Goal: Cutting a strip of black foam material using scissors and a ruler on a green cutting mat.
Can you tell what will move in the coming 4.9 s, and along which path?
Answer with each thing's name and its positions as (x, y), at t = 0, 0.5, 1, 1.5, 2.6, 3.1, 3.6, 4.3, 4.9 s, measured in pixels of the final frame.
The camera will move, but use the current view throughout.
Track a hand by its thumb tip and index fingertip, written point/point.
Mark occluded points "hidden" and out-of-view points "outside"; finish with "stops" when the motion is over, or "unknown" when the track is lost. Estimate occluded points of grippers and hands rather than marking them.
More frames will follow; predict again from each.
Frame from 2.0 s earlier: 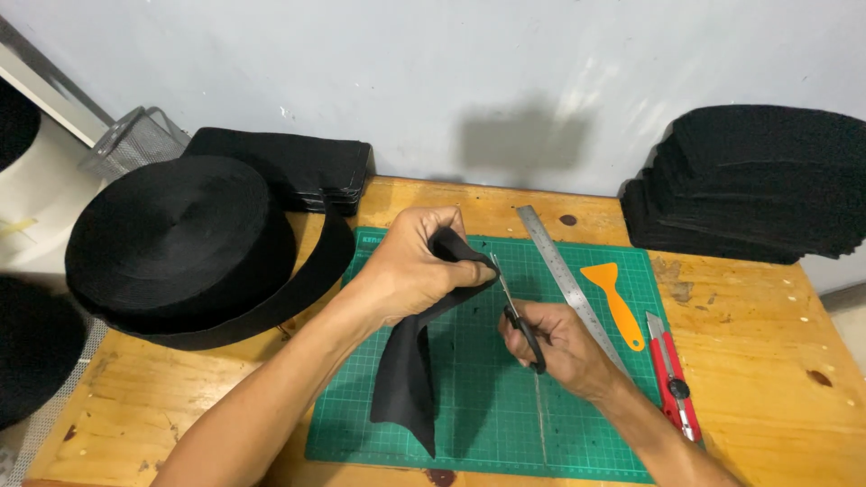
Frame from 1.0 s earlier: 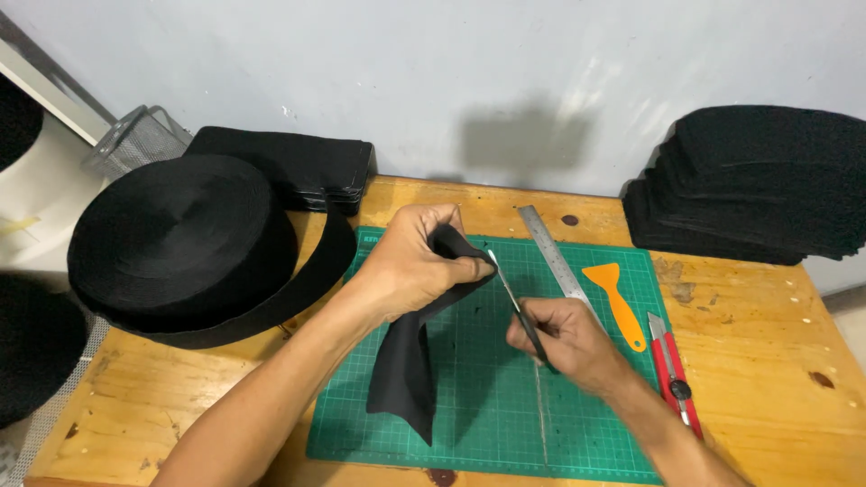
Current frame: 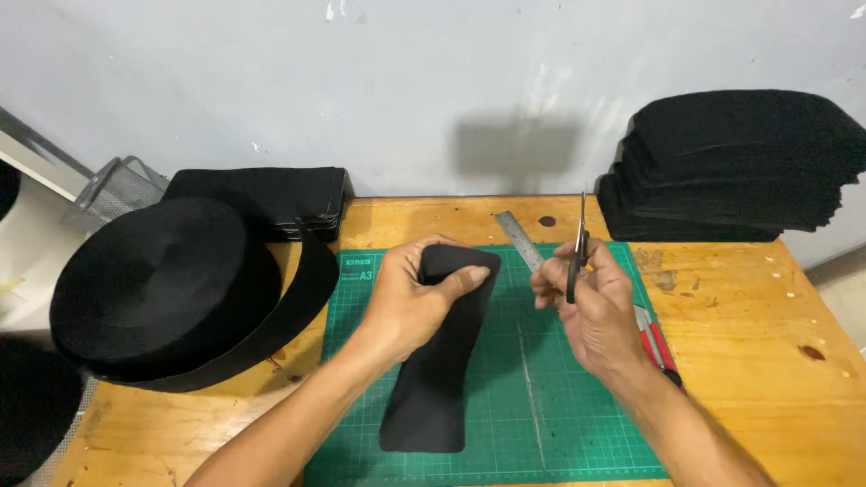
black foam strip: (441, 352) (445, 355) (431, 344) (418, 344) (407, 346) (407, 344) (405, 344) (427, 337) (453, 349)
black-handled scissors: (579, 252) (548, 273) (545, 270) (503, 304) (503, 312) (500, 311) (500, 312) (511, 298) (512, 296)
left hand: (483, 273)/(480, 260) (491, 281)/(480, 273) (482, 263)/(470, 256) (474, 264)/(466, 249) (470, 268)/(461, 252) (467, 268)/(459, 253) (467, 268)/(458, 254) (461, 248)/(450, 243) (480, 260)/(457, 256)
right hand: (546, 264)/(561, 253) (521, 296)/(538, 267) (525, 290)/(518, 289) (495, 332)/(504, 344) (498, 335)/(511, 354) (499, 336)/(512, 356) (496, 336)/(507, 356) (500, 317)/(516, 343) (499, 312)/(503, 338)

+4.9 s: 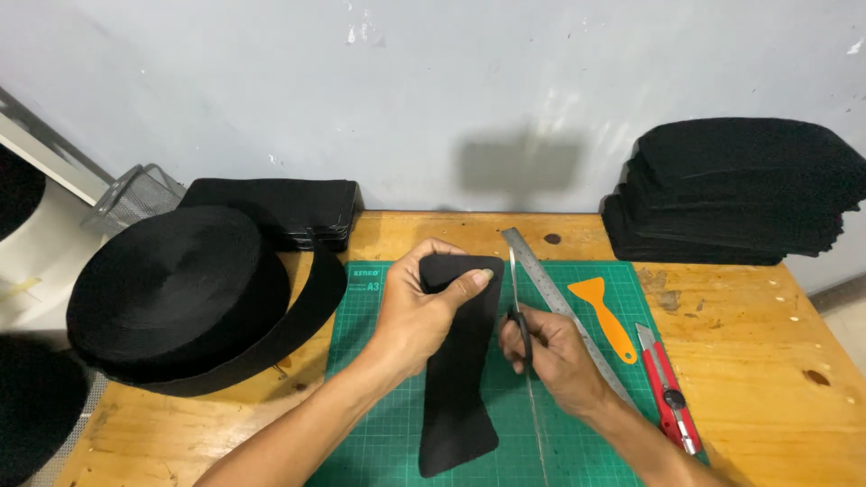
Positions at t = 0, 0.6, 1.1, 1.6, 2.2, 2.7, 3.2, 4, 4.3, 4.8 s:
black foam strip: (460, 360) (480, 368) (477, 368) (465, 364) (429, 365) (414, 364) (410, 361) (407, 362) (405, 363) (417, 338)
black-handled scissors: (518, 310) (514, 317) (514, 316) (510, 319) (508, 322) (504, 326) (503, 328) (504, 329) (503, 329) (488, 335)
left hand: (488, 273)/(466, 269) (491, 276)/(487, 269) (491, 276)/(489, 266) (493, 276)/(484, 264) (487, 276)/(481, 268) (482, 281)/(476, 270) (478, 283)/(470, 273) (477, 287)/(470, 275) (476, 287)/(471, 276) (434, 255)/(438, 251)
right hand: (505, 325)/(508, 351) (500, 333)/(489, 340) (498, 331)/(510, 353) (499, 338)/(522, 360) (501, 349)/(503, 365) (497, 348)/(504, 367) (494, 350)/(509, 372) (495, 353)/(513, 374) (500, 352)/(507, 373) (497, 337)/(471, 380)

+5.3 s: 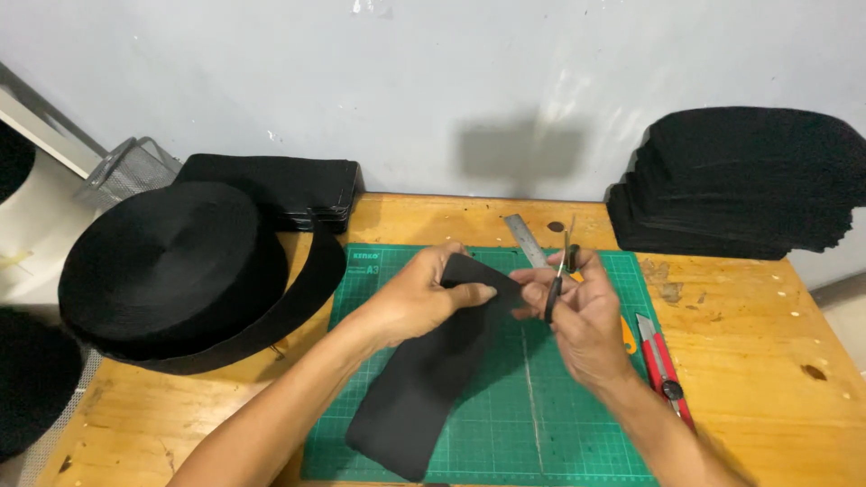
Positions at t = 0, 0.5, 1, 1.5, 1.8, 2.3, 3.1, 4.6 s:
black foam strip: (433, 368) (433, 311) (444, 365) (451, 337) (446, 345) (454, 337) (471, 332) (437, 313)
black-handled scissors: (560, 271) (605, 245) (555, 272) (531, 284) (531, 290) (543, 281) (553, 277) (511, 310)
left hand: (484, 290)/(478, 282) (457, 224)/(447, 229) (511, 306)/(502, 305) (488, 284)/(494, 278) (499, 287)/(477, 305) (482, 251)/(475, 249) (508, 297)/(490, 299) (477, 263)/(472, 283)
right hand: (527, 288)/(555, 260) (569, 256)/(592, 254) (524, 292)/(552, 264) (504, 310)/(530, 282) (505, 316)/(523, 280) (516, 303)/(542, 282) (523, 300)/(549, 280) (500, 333)/(512, 350)

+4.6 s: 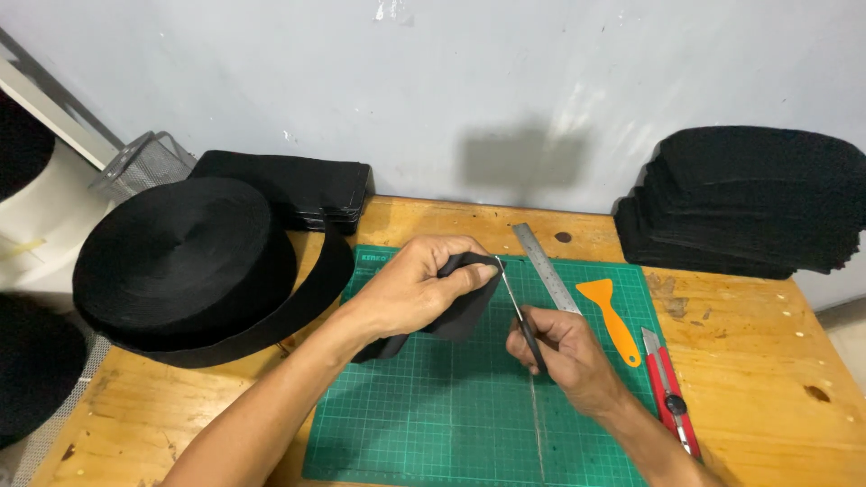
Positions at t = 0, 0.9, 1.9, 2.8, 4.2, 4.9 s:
black foam strip: (449, 317) (478, 338) (472, 337) (461, 333) (442, 333) (433, 334)
black-handled scissors: (521, 317) (527, 320) (525, 318) (519, 320) (510, 324) (505, 326)
left hand: (491, 268)/(485, 288) (513, 278)/(504, 301) (511, 279)/(504, 300) (505, 282)/(496, 306) (491, 285)/(486, 308) (487, 293)/(483, 314)
right hand: (509, 339)/(520, 357) (519, 338)/(516, 359) (516, 340)/(517, 360) (509, 344)/(511, 360) (504, 350)/(510, 366) (500, 354)/(508, 372)

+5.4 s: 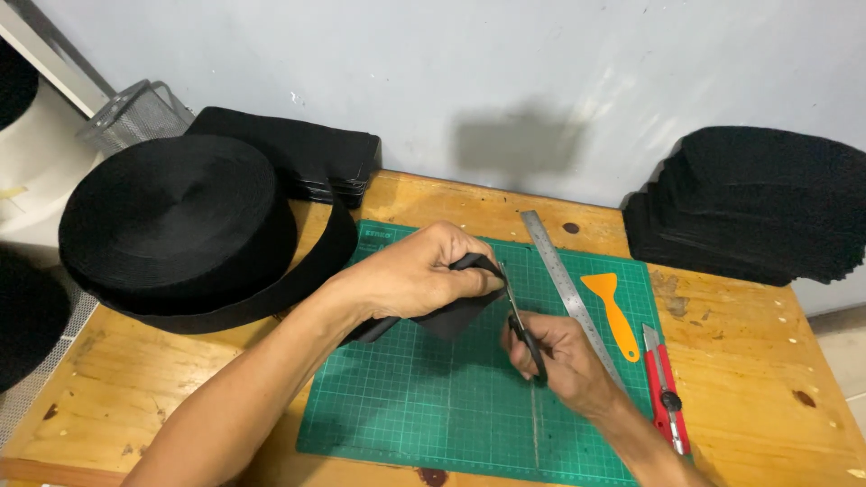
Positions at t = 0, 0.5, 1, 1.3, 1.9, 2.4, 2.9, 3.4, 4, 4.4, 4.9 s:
black foam strip: (444, 318) (445, 317) (443, 314) (444, 313) (455, 303) (488, 336) (489, 309) (485, 315) (482, 318) (478, 315) (466, 317)
black-handled scissors: (517, 318) (518, 316) (521, 317) (521, 317) (559, 284) (608, 277) (557, 314) (550, 317) (544, 307) stops
left hand: (499, 283)/(484, 301) (500, 283)/(481, 301) (496, 283)/(479, 301) (498, 285)/(484, 301) (488, 264)/(486, 282) (537, 288)/(530, 294) (525, 243)/(516, 261) (524, 253)/(525, 267) (524, 259)/(524, 272) (525, 259)/(526, 270) (522, 263)/(522, 277)
right hand: (510, 344)/(513, 361) (518, 350)/(516, 365) (515, 349)/(524, 365) (509, 346)/(529, 365) (546, 297)/(547, 329) (569, 295)/(591, 273) (538, 328)/(525, 331) (535, 322)/(540, 344) (528, 318)/(540, 346) (533, 330)/(501, 307) (527, 329)/(530, 343)

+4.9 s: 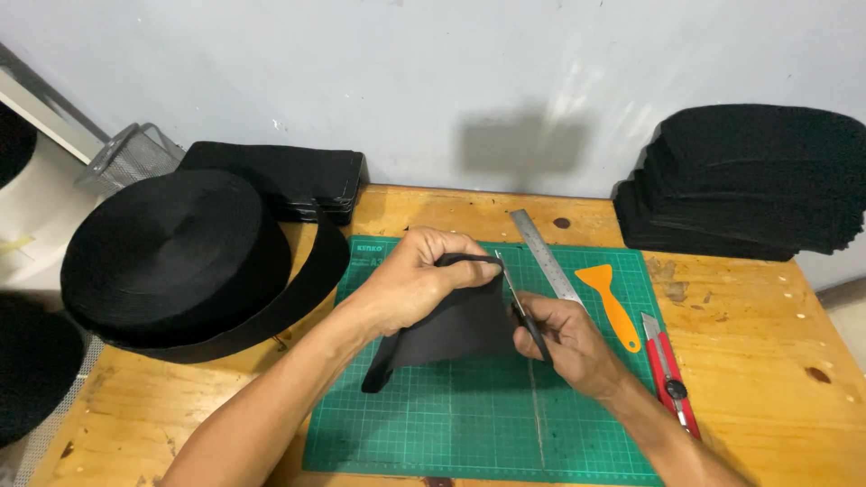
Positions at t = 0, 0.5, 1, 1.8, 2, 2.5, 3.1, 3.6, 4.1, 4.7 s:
black foam strip: (447, 325) (440, 327) (438, 324) (464, 313) (473, 266) (510, 251) (482, 208) (464, 198) (473, 210) (512, 260)
black-handled scissors: (521, 308) (518, 309) (516, 308) (548, 272) (574, 260) (558, 269) (592, 254) (545, 298) (535, 306) (553, 274)
left hand: (496, 267)/(498, 281) (492, 271)/(500, 273) (490, 272)/(498, 272) (487, 299)/(468, 255) (509, 303)/(455, 329) (533, 299)/(502, 281) (503, 260)/(501, 244) (499, 251)/(473, 230) (506, 257)/(483, 226) (539, 318)/(521, 288)
right hand: (510, 331)/(517, 345) (503, 335)/(522, 354) (501, 332)/(526, 359) (522, 296)/(543, 272) (545, 276)/(569, 267) (529, 285)/(556, 267) (556, 274)/(584, 257) (533, 327)/(535, 346) (525, 328)/(532, 351) (529, 295)/(539, 280)

